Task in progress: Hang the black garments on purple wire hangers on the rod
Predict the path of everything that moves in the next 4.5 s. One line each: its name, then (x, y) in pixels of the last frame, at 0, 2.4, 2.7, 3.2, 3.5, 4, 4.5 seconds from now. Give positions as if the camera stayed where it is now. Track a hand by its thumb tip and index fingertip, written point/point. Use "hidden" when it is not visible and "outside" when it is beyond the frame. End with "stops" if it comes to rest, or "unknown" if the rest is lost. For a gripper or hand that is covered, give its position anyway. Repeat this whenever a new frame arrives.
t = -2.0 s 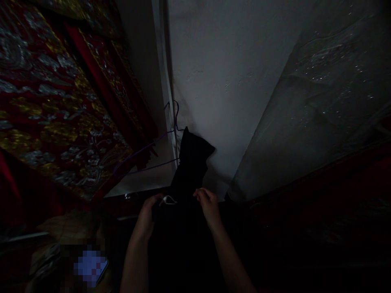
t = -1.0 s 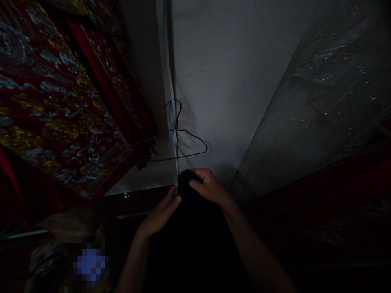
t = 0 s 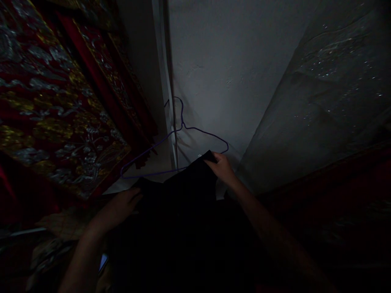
black short-sleeved dress: (180, 224) (195, 221) (182, 257) (173, 237) (170, 210) (182, 207) (184, 201)
purple wire hanger: (178, 146) (167, 149) (151, 191) (137, 182) (147, 154) (171, 136) (171, 138)
left hand: (144, 195)/(146, 195) (150, 150)/(162, 147) (166, 196)/(171, 199) (134, 170)/(124, 183) (115, 149)/(113, 141) (174, 188)/(178, 176) (184, 211)/(184, 209)
right hand: (204, 159)/(204, 160) (231, 182)/(227, 172) (187, 214)/(181, 210) (203, 168)/(200, 174) (207, 128)/(204, 137) (232, 132)/(223, 137) (226, 180)/(229, 178)

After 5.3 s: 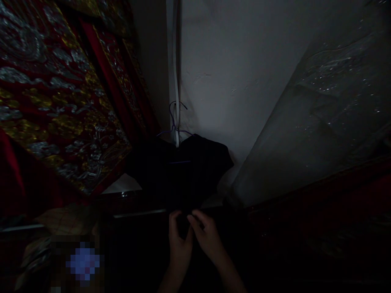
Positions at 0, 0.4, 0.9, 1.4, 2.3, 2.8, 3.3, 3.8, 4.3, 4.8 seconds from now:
black short-sleeved dress: (182, 203) (181, 204) (181, 205) (179, 204) (178, 202) (174, 199) (175, 200) (180, 229) (181, 212) (175, 210)
left hand: (187, 223)/(181, 213) (182, 224)/(185, 214) (183, 223)/(183, 220) (188, 220)/(188, 217) (172, 171)/(173, 162) (150, 142)/(151, 143) unknown
right hand: (188, 215)/(187, 220) (181, 217)/(188, 219) (185, 218)/(187, 224) (190, 217)/(191, 226) (181, 152)/(179, 161) (179, 170)/(178, 178) (184, 190)/(182, 199) (180, 189)/(175, 183) (186, 158)/(180, 155) (188, 158)/(195, 165)

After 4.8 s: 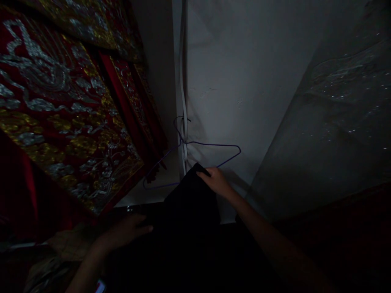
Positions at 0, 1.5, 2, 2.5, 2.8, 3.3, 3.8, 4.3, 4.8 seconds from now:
black short-sleeved dress: (186, 232) (194, 214) (200, 218) (188, 217) (192, 219) (199, 223) (193, 217) (194, 224) (184, 259)
purple wire hanger: (186, 158) (191, 151) (189, 152) (186, 153) (190, 154) (189, 154) (188, 153) (158, 168) (181, 224)
right hand: (197, 172)/(206, 180) (225, 154)/(229, 143) (234, 152)/(237, 161) unknown

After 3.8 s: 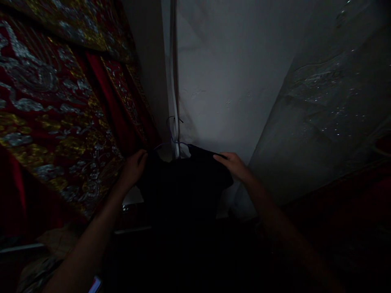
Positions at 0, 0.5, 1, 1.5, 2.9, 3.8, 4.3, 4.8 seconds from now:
black short-sleeved dress: (183, 212) (183, 217) (171, 245) (173, 211) (164, 218) (178, 209) (178, 215) (182, 218)
purple wire hanger: (177, 151) (149, 165) (162, 208) (189, 152) (179, 150) stops
left hand: (148, 154)/(151, 154) (147, 153)/(149, 157) (186, 183)/(197, 190) (129, 186)/(146, 183) (169, 234)/(168, 224) (183, 224)/(185, 224) (173, 208)/(174, 205) (176, 171)/(179, 171)
right hand: (211, 155)/(212, 160) (199, 169)/(189, 168) unknown

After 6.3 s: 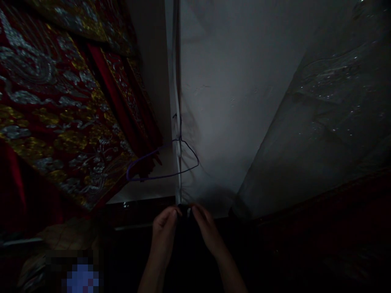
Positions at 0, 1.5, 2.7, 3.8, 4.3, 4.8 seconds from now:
black short-sleeved dress: (185, 252) (186, 228) (177, 224) (202, 220) (193, 214) (200, 214)
purple wire hanger: (173, 156) (173, 156) (186, 153) (184, 154) (182, 151) (191, 142)
left hand: (175, 210)/(178, 217) (150, 184)/(150, 183) (143, 173)/(140, 169) (165, 152)/(163, 149) (153, 158)/(153, 157) (161, 154)/(163, 149)
right hand: (192, 208)/(187, 206) (214, 179)/(210, 180) (202, 175)/(203, 180) unknown

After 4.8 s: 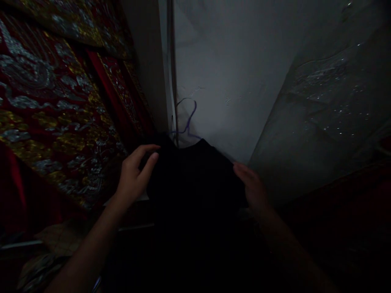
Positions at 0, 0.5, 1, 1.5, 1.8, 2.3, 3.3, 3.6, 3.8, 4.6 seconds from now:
black short-sleeved dress: (195, 212) (167, 247) (167, 229) (176, 208) (183, 202) (185, 216) (183, 214) (182, 215) (181, 215) (180, 221)
purple wire hanger: (186, 142) (165, 160) (145, 175) (168, 139) (176, 136) (177, 154) stops
left hand: (157, 154)/(159, 150) (154, 215)/(163, 205) (141, 163)/(133, 151) (168, 188)/(174, 169) (174, 191)/(179, 181) (177, 212)/(178, 205) (184, 227)/(182, 218) (182, 226)/(179, 217) (180, 226)/(177, 217) (174, 184)/(174, 171)
right hand: (227, 166)/(220, 169) (185, 197)/(183, 182) (206, 164)/(202, 164) (218, 138)/(209, 138) (228, 141)/(218, 142) (226, 168)/(222, 165) (185, 219)/(188, 231) (182, 221)/(183, 230) (180, 220)/(181, 230) (182, 167)/(181, 173)

